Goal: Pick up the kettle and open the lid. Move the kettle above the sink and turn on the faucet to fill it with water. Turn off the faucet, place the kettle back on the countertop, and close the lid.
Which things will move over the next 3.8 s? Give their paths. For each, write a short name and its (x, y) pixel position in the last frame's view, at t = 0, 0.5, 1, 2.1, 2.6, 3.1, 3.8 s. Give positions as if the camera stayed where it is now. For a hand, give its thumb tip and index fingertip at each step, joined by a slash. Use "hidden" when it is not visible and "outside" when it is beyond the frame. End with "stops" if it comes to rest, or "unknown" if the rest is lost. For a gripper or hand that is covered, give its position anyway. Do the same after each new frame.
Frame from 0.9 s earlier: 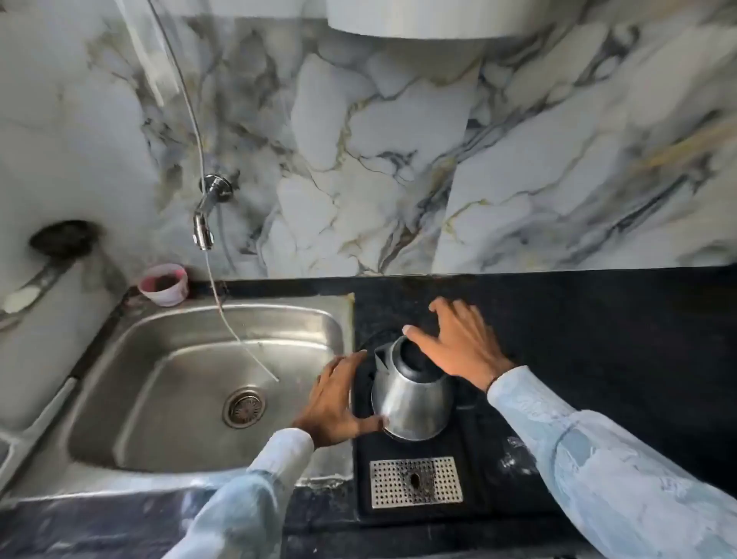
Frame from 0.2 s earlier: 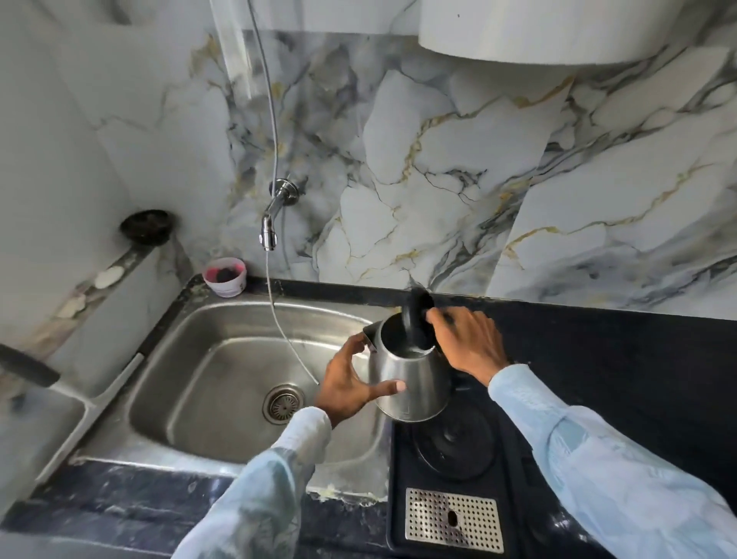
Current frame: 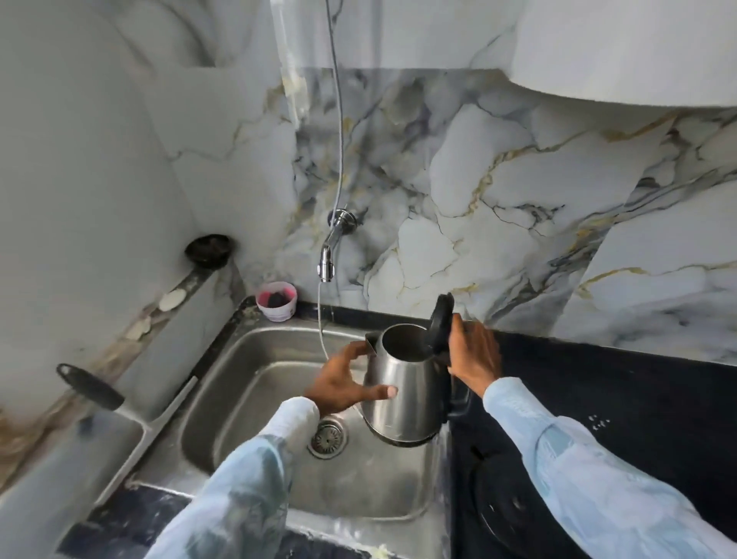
stainless steel kettle with black lid: (407, 386) (331, 329) (331, 324) (324, 324) (333, 334) (430, 394) (541, 490)
left hand: (393, 396)/(371, 349) (330, 267)/(315, 277) (323, 326)/(298, 309) (330, 272)/(317, 274) (314, 288)/(326, 300) (410, 348)/(406, 353) (512, 442)/(494, 438)
right hand: (450, 314)/(445, 346) (366, 279)/(357, 306) (368, 279)/(358, 305) (366, 277)/(356, 305) (364, 283)/(364, 317) (470, 324)/(465, 355) (598, 430)/(585, 454)

